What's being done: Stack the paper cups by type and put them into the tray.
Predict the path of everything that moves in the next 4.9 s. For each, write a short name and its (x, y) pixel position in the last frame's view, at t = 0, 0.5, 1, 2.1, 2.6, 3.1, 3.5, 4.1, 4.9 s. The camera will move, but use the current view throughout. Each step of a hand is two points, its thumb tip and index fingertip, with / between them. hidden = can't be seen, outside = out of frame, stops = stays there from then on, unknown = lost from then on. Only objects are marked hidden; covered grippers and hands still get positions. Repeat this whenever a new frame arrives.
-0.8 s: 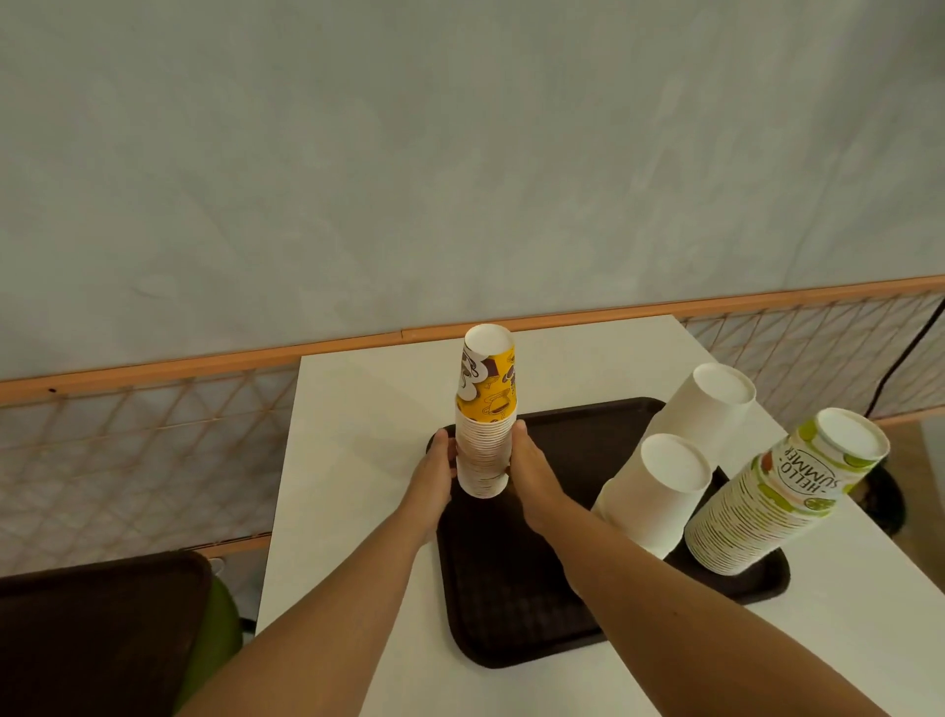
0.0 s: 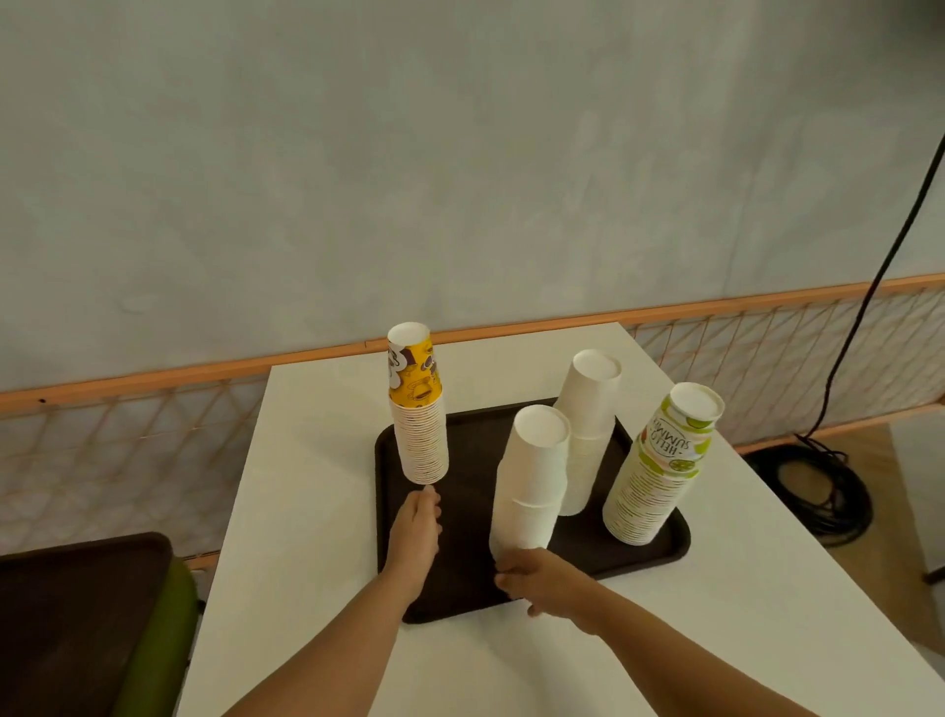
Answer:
stack of white paper cups: (530, 485) (535, 490) (506, 437) (493, 404) stops
stack of white paper cups: (583, 432) (583, 432) (583, 432) (583, 432) (583, 428) (571, 405) (564, 392) stops
left hand: (429, 487)/(437, 492) (494, 508)/(489, 507) (471, 462)/(469, 461) (478, 465)/(488, 466) (540, 455)/(540, 452) (536, 433)/(536, 432) (536, 421)/(533, 416) (537, 421)/(533, 417) (605, 485)/(598, 483)
right hand: (498, 581)/(490, 568) (536, 562)/(540, 509) (501, 504)/(516, 457) (525, 508)/(534, 475) (566, 494)/(598, 456) (551, 465)/(580, 427) (548, 450)/(573, 411) (545, 439)/(571, 412) (674, 539)/(672, 504)

